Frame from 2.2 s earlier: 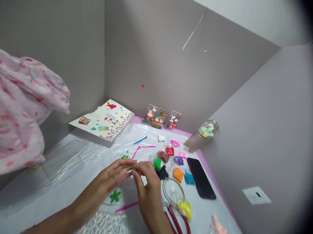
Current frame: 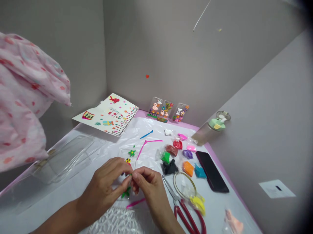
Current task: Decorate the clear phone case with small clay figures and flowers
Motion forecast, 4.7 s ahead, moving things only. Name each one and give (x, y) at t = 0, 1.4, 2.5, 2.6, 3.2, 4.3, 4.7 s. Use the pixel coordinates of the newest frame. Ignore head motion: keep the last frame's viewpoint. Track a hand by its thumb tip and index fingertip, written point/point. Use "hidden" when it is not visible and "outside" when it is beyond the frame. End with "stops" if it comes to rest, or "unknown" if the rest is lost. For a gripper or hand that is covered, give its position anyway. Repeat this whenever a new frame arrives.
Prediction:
left hand: (129, 175)/(133, 179) (124, 165)/(117, 170) (123, 166)/(124, 170) (123, 169)/(125, 170) (121, 174)/(120, 178) (116, 173)/(119, 178) (115, 172)/(119, 175)
right hand: (130, 171)/(128, 182) (127, 175)/(126, 177) (127, 177)/(127, 176) stops

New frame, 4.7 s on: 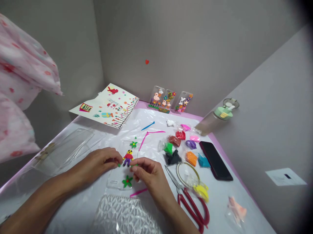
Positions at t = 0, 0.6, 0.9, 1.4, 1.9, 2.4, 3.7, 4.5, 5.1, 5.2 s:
left hand: (118, 163)/(121, 166) (121, 157)/(125, 157) (131, 167)/(134, 167) (127, 168)/(129, 173) (127, 156)/(132, 157) (128, 163)/(134, 165) (125, 156)/(132, 154) (111, 140)/(104, 158) (120, 149)/(117, 151) (118, 149)/(114, 156)
right hand: (128, 167)/(128, 166) (128, 168)/(130, 166) (129, 167)/(130, 167) (128, 164)/(128, 174) (130, 166)/(129, 162) (131, 164)/(128, 164) (129, 169)/(125, 170) (132, 165)/(130, 165) stops

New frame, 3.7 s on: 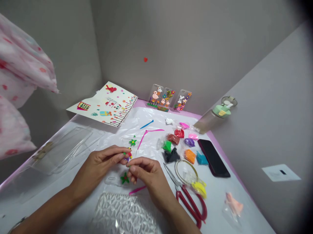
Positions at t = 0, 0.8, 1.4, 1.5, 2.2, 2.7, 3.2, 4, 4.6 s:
left hand: (124, 154)/(130, 152) (110, 138)/(103, 156) (118, 147)/(116, 149) (117, 147)/(113, 154) (117, 157)/(118, 161) (117, 163)/(116, 167) (116, 163)/(114, 168) (114, 165)/(112, 169) (119, 166)/(121, 160)
right hand: (127, 167)/(124, 167) (130, 163)/(129, 163) (132, 161)/(131, 162) (131, 162)/(131, 162) (132, 161)/(131, 161) (133, 161)/(131, 162) (131, 161)/(131, 162) (131, 162)/(130, 162) (131, 161)/(127, 161)

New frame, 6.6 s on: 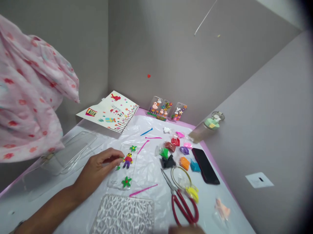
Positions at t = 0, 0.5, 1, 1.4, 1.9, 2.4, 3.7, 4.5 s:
small green clay piece: (122, 159) (121, 161) (122, 165) (126, 164) (128, 166) (127, 167) (133, 163) (129, 166)
left hand: (123, 158)/(124, 160) (125, 162)/(122, 162) (124, 160)/(115, 174) (127, 162)/(126, 164) (128, 168)/(130, 167) (124, 168)/(126, 173) (123, 159)/(119, 160) (127, 167)/(131, 166)

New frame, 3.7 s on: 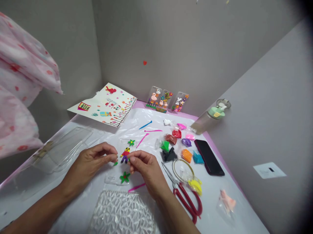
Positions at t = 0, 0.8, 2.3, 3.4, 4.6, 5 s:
small green clay piece: (129, 158) (125, 161) (121, 167) (121, 166) (128, 158) (130, 157)
left hand: (119, 154)/(115, 156) (124, 163)/(128, 161) (117, 147)/(114, 155) (115, 149)/(114, 146) (116, 150)/(112, 148) (114, 146)/(115, 143)
right hand: (127, 157)/(126, 158) (122, 163)/(127, 161) (118, 169)/(120, 169) (120, 169)/(121, 169) (124, 159)/(126, 160) (125, 161)/(125, 155)

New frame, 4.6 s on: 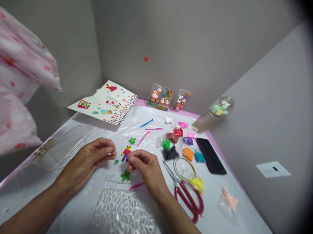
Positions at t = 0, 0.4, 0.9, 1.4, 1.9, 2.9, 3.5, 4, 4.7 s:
left hand: (117, 148)/(113, 147) (115, 144)/(116, 142) (113, 140)/(109, 151) (118, 147)/(115, 152) (119, 152)/(118, 155) (121, 158)/(122, 162) (122, 157)/(124, 160) (116, 158)/(117, 160) (118, 159)/(117, 162)

